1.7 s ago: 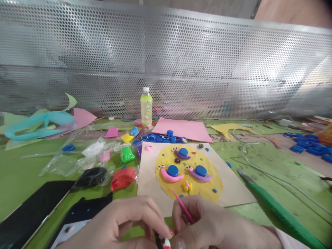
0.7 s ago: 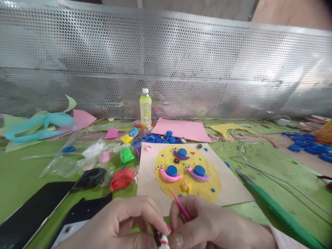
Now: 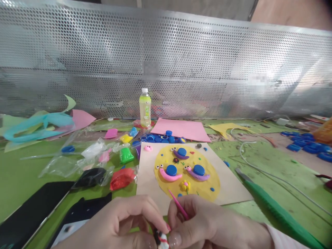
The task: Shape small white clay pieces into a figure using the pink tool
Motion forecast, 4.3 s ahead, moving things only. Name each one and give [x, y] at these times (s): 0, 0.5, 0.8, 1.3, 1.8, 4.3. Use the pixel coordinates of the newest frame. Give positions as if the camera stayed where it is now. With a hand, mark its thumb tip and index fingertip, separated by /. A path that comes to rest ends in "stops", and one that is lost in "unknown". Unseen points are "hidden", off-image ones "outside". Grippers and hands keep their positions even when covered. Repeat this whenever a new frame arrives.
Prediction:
white, black and red clay figure: [162, 240] [162, 241] [162, 240] [155, 214] [152, 212] [156, 220]
pink sculpting tool: [179, 205] [179, 207] [179, 205] [185, 184] [171, 209] hidden
left hand: [160, 247]/[163, 240] [163, 243]/[165, 236] [159, 245]/[163, 238] [159, 212]/[159, 204] [156, 214]/[156, 204] [163, 220]/[160, 209]
right hand: outside/[184, 241] outside/[181, 243] outside/[187, 236] [175, 188]/[175, 199] [179, 211]/[163, 211] unknown

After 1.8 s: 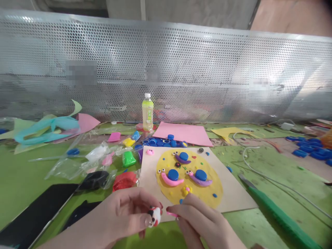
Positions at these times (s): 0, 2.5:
white, black and red clay figure: [155, 216] [158, 224]
left hand: [159, 218]/[159, 208] [165, 224]/[162, 214]

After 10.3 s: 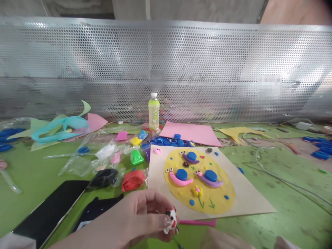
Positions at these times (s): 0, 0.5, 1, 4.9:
white, black and red clay figure: [171, 221] [161, 198] [155, 213] [165, 246]
left hand: [178, 217]/[172, 213] [163, 195]/[162, 193] [159, 211]/[161, 206] outside/[167, 247]

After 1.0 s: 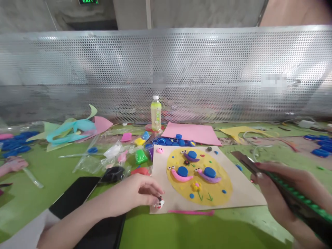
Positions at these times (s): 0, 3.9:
white, black and red clay figure: [159, 203] [168, 230]
left hand: [162, 201]/[164, 198] [165, 236]/[169, 231]

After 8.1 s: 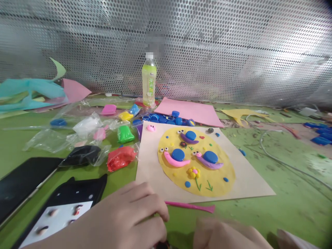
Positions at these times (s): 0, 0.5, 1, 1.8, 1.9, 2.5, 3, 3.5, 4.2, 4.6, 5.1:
green utility knife: hidden [311, 186] [259, 172] [276, 179] stops
bag of red clay: [121, 158] [121, 158] [122, 156] [121, 172] [121, 175] [129, 187] [129, 183] [126, 181] [136, 179] [140, 186] [124, 189]
left hand: [164, 240]/[160, 247] [143, 194]/[143, 184] [130, 161]/[127, 156] unknown

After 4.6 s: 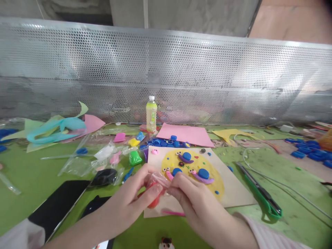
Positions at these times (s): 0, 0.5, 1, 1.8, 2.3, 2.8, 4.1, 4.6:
bag of red clay: [156, 192] [148, 192] [140, 175] [143, 178] [141, 179] [141, 183] stops
left hand: [162, 182]/[162, 186] [156, 177]/[156, 188] [140, 169]/[145, 174] [143, 182]/[138, 185] [144, 182]/[145, 176] [148, 186]/[146, 176] [147, 186]/[146, 168] [148, 187]/[146, 172]
right hand: [175, 188]/[177, 204] [163, 186]/[163, 198] [171, 190]/[165, 176] [180, 215]/[165, 215] [179, 215]/[164, 217] [180, 222]/[165, 222] outside/[163, 232] outside/[166, 236]

